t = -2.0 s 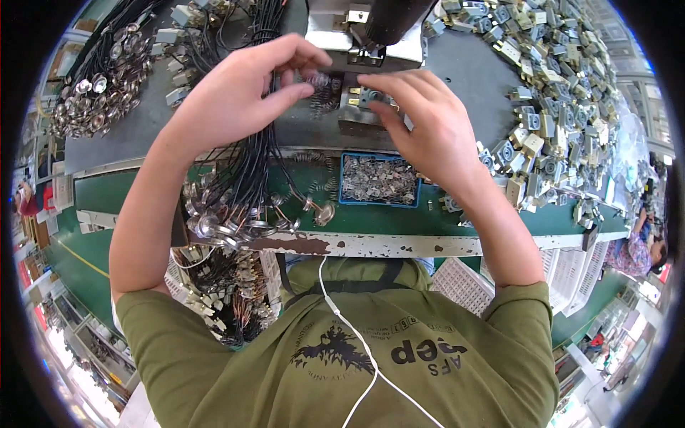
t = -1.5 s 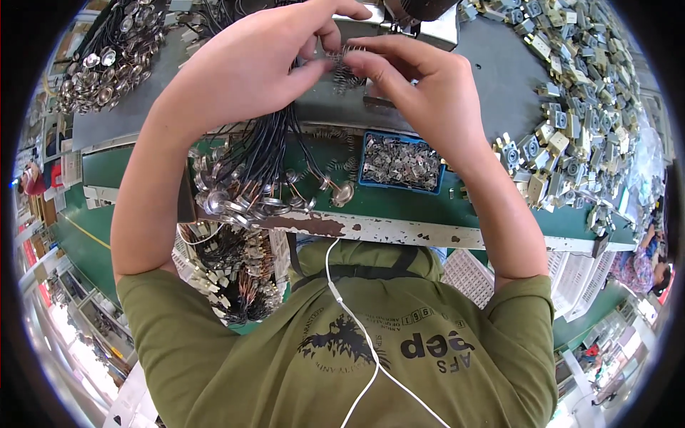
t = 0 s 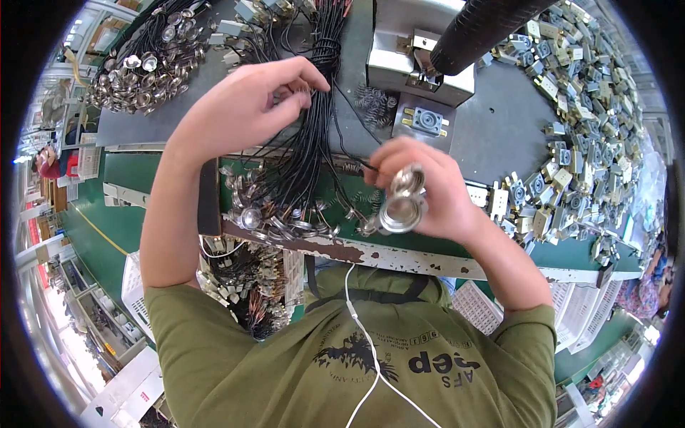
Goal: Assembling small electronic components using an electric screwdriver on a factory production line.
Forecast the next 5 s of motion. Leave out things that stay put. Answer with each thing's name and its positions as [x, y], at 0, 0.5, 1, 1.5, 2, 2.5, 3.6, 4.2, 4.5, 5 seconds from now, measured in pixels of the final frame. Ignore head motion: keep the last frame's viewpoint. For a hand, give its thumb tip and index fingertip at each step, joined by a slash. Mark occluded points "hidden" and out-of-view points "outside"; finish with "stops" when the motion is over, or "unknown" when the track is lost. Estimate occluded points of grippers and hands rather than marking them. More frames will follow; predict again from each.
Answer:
round metal capsule with black lead: [402, 211] hidden hidden hidden [473, 163] [462, 148] [459, 118] [455, 116] [470, 114] [444, 143]
left hand: [299, 100]/[317, 85] [314, 170]/[321, 173] [399, 108]/[412, 96] [414, 121]/[420, 113] [406, 164]/[414, 149] [401, 141]/[400, 133] [398, 94]/[393, 93] [403, 103]/[401, 96] [411, 139]/[406, 132] [394, 138]/[390, 131]
right hand: [377, 200]/[377, 181] [427, 192]/[435, 182] [423, 183]/[427, 172] [424, 185]/[427, 171] [454, 182]/[456, 150] [453, 155]/[447, 131] [463, 131]/[454, 91] [457, 127]/[455, 88] [475, 108]/[460, 97] [438, 146]/[428, 134]

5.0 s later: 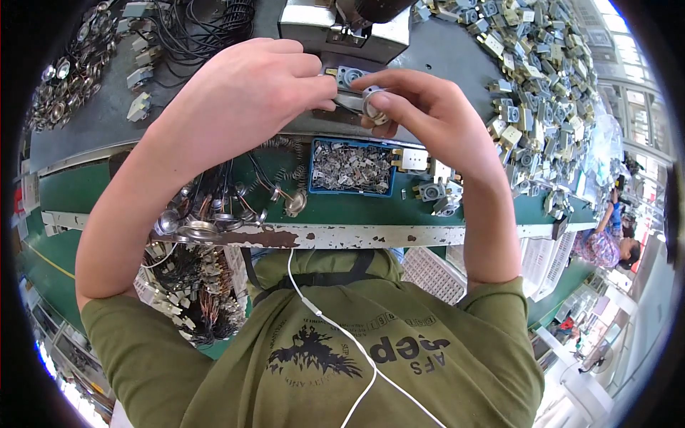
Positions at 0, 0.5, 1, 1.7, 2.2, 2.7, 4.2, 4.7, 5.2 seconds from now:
black electric screwdriver: [381, 9] [381, 9] [381, 9] [381, 9] [381, 9] [381, 9] outside outside [503, 14]
round metal capsule with black lead: [376, 105] [368, 99] [348, 133] [335, 147] [348, 123] [352, 83] stops
left hand: [315, 105]/[309, 98] [337, 109]/[321, 86] [306, 135]/[349, 105] [306, 145]/[325, 136] [324, 130]/[347, 105] [337, 92]/[353, 71] [336, 89]/[359, 76] [336, 89]/[360, 73] [338, 92]/[355, 69]
right hand: [369, 109]/[355, 96] [380, 103]/[371, 68] [391, 113]/[390, 69] [365, 86]/[364, 72] [382, 85]/[378, 56] outside unknown

